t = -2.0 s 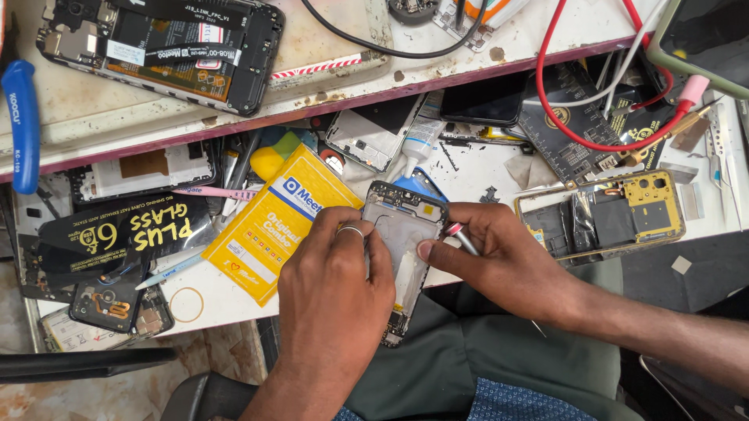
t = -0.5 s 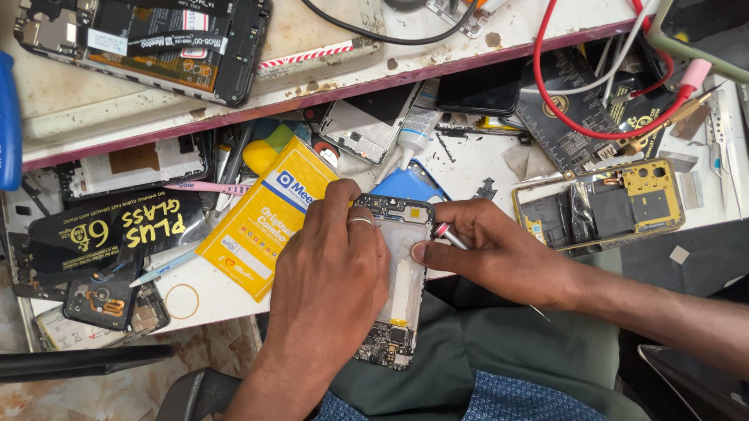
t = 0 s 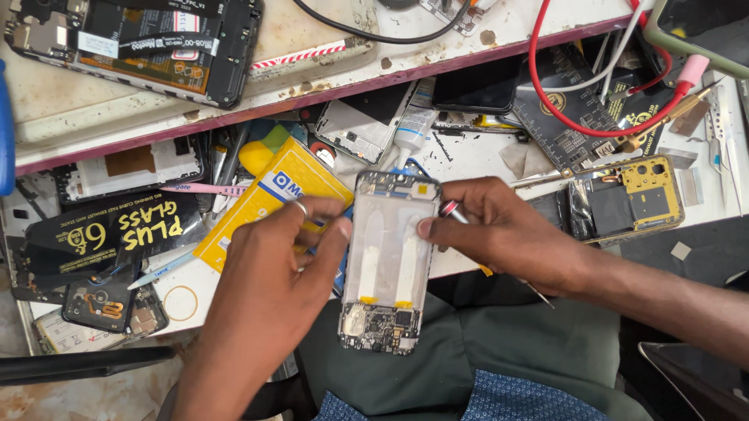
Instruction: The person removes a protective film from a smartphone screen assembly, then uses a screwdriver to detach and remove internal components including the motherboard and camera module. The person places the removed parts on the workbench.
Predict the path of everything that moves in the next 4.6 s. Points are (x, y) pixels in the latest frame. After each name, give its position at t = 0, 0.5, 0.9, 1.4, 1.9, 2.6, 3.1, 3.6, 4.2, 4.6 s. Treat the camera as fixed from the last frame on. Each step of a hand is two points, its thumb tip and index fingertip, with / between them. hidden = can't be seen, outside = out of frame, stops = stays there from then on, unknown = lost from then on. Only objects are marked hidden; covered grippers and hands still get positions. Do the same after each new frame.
smartphone frame with motherboard: (389, 262) (429, 219) (427, 217) (426, 228) (420, 260) stops
red-capped precision screwdriver: (463, 222) (502, 181) (499, 177) (498, 183) (524, 233) stops
thin antenna cable: hidden hidden hidden (364, 316) (383, 282) (379, 282) (380, 283) (380, 285) (384, 288) (385, 290)
left hand: (341, 233)/(337, 221) (324, 264)/(322, 260) (345, 271)/(332, 269) (360, 283)/(360, 290) (373, 247)/(376, 254) (364, 249)/(369, 252) (366, 249)/(370, 252) (368, 249)/(370, 253) (374, 254)/(375, 258) (375, 257)/(375, 262)
right hand: (419, 227)/(407, 235) (460, 189)/(452, 195) (456, 187)/(448, 195) (453, 194)/(443, 201) (447, 211)/(435, 222) (449, 210)/(440, 226) (449, 210)/(440, 227) (450, 211)/(444, 228) (448, 218)/(440, 229) (450, 219)/(436, 227)

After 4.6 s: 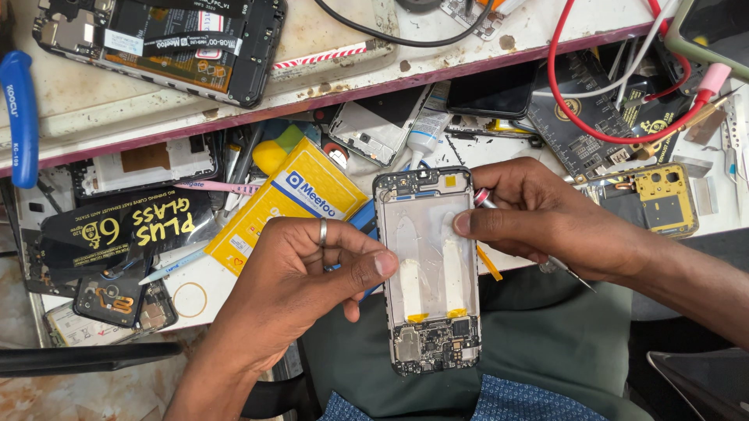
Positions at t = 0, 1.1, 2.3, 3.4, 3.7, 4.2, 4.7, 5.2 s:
smartphone frame with motherboard: (428, 270) (429, 270) (429, 270) (467, 267) (467, 267) (465, 267) (480, 258) (483, 257)
red-capped precision screwdriver: (534, 241) (536, 243) (535, 242) (512, 206) (512, 206) (516, 212) hidden hidden
left hand: (387, 261)/(386, 266) (382, 260)/(383, 267) (385, 248)/(376, 260) (400, 254)/(415, 233) (400, 256)/(415, 234) (403, 258)/(413, 240) (442, 271)/(452, 247) (444, 280)/(457, 243)
right hand: (462, 225)/(447, 233) (464, 224)/(451, 235) (462, 226)/(460, 238) (464, 221)/(473, 236) (460, 219)/(472, 237) (458, 230)/(468, 228) (446, 268)/(443, 229) (448, 268)/(448, 234)

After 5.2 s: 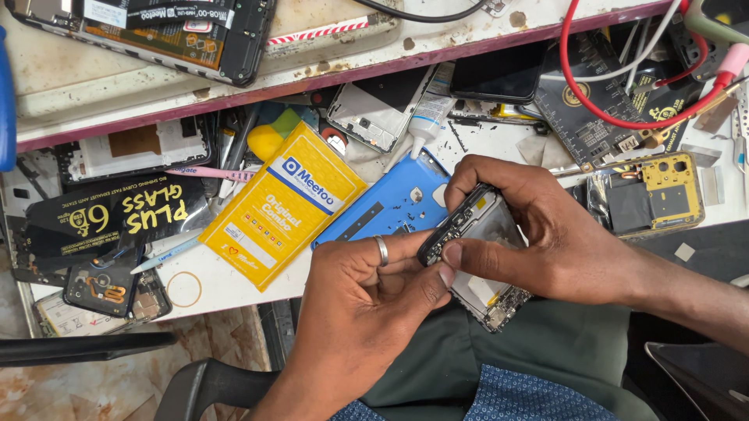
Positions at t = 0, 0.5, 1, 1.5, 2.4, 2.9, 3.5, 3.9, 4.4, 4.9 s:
smartphone frame with motherboard: (489, 248) (492, 245) (484, 250) (484, 257) (491, 267) (486, 265) (496, 267) (497, 269) (499, 263) (503, 258)
thin antenna cable: hidden hidden hidden hidden (441, 288) (443, 288) (455, 291) (456, 291) (458, 281) (462, 269)
left hand: (449, 271)/(462, 233) (448, 275)/(455, 222) (428, 260)/(442, 243) (417, 258)/(427, 239) (413, 250)/(427, 215) (416, 245)/(424, 225) (434, 261)/(435, 233) (435, 263)/(436, 234) (448, 278)/(441, 219) (478, 300)/(435, 192)
right hand: (452, 259)/(453, 223) (448, 258)/(454, 220) (451, 262)/(451, 227) (452, 265)/(450, 231) (466, 220)/(456, 211) (463, 227)/(454, 215) (453, 236)/(469, 212) (447, 236)/(463, 215) (445, 223)/(460, 212) (460, 208)/(463, 206)

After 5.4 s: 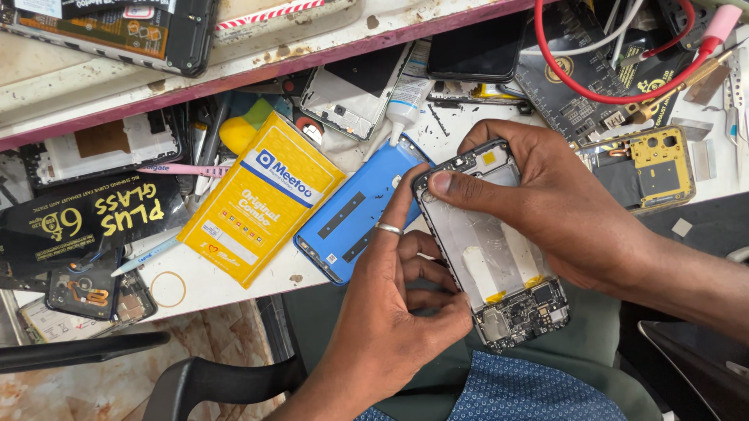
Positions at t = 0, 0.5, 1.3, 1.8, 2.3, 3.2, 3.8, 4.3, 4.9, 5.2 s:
smartphone frame with motherboard: (490, 243) (498, 232) (490, 219) (495, 211) (501, 218) (496, 215) (501, 210) (430, 187) (415, 297) (411, 292)
red-capped precision screwdriver: hidden hidden hidden hidden hidden hidden hidden (542, 116) (474, 246) (474, 243)
left hand: (468, 305)/(411, 167) (483, 318)/(423, 183) (471, 298)/(473, 259) (476, 287)/(483, 265) (474, 278)/(495, 272) (472, 303)/(481, 273) (467, 296)/(478, 251) (340, 209)/(347, 172) (363, 262)/(369, 222) (377, 263)/(381, 216)
right hand: (440, 184)/(437, 184) (456, 161)/(452, 156) (457, 154)/(467, 145) (464, 146)/(477, 139) (473, 139)/(471, 124) (467, 142)/(474, 133) (480, 143)/(494, 131) (491, 120)/(515, 154) (425, 274)/(421, 281) (421, 264)/(410, 277)

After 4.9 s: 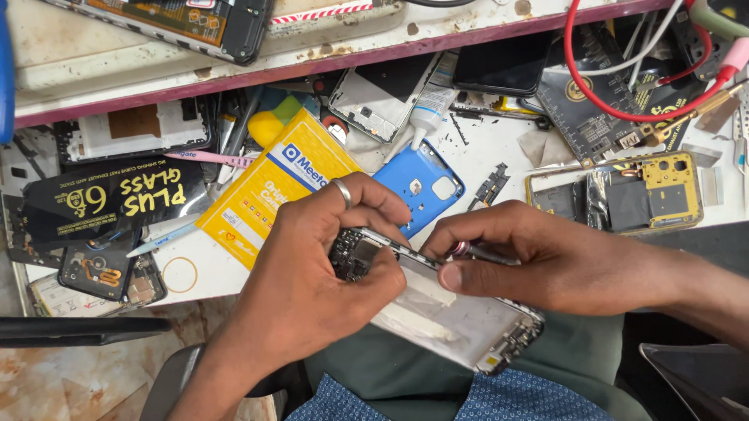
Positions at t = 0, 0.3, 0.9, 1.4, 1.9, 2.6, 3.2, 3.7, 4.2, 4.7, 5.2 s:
smartphone frame with motherboard: (435, 301) (434, 295) (441, 284) (439, 271) (447, 270) (452, 271) (451, 273) (448, 275) (452, 270) stops
red-capped precision screwdriver: (494, 256) (497, 252) (505, 240) (517, 249) (520, 256) hidden hidden hidden (523, 258) (522, 259) (529, 250)
left hand: (389, 262)/(398, 225) (404, 264)/(410, 220) (420, 256)/(426, 221) (427, 262)/(428, 241) (436, 273)/(430, 257) (439, 278)/(437, 262) (439, 282)/(440, 265) (435, 281)/(432, 269) (443, 278)/(439, 259) (439, 276)/(437, 260) (445, 271)/(442, 249)
right hand: (446, 279)/(439, 287) (445, 268)/(433, 280) (456, 252)/(472, 274) (468, 264)/(488, 270) (467, 278)/(484, 269) (475, 283)/(488, 269) (472, 284)/(486, 262) (468, 284)/(483, 257) (473, 278)/(491, 266) (472, 281)/(489, 266) (481, 268)/(501, 262)

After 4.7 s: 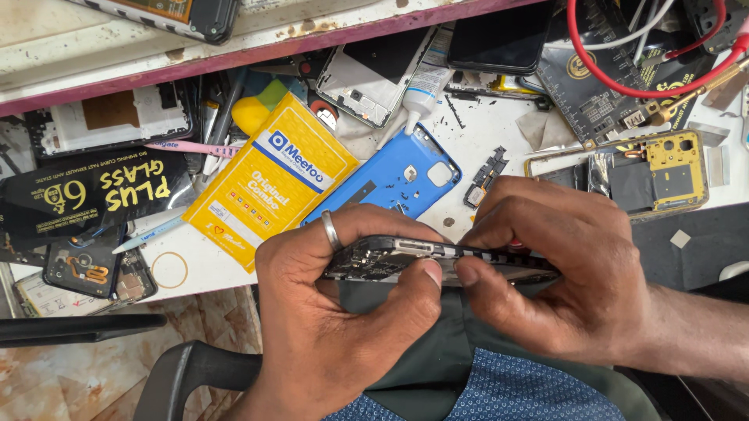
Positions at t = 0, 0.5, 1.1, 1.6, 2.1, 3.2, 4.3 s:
smartphone frame with motherboard: (442, 262) (446, 257) (436, 257) (434, 270) (437, 297) (401, 289) (365, 230)
red-capped precision screwdriver: (518, 247) (526, 237) (509, 235) (497, 223) (501, 228) (491, 247) (486, 214)
left hand: (429, 267)/(427, 250) (435, 263)/(432, 239) (415, 241)/(406, 239) (436, 255)/(431, 246) (412, 238)/(415, 236) (370, 211)/(380, 197) (318, 166)/(324, 151)
right hand: (464, 272)/(483, 255) (475, 257)/(495, 250) (465, 252)/(478, 250) (467, 249)/(483, 266) (458, 264)/(475, 277) (503, 321)/(406, 240) (481, 246)/(410, 177)

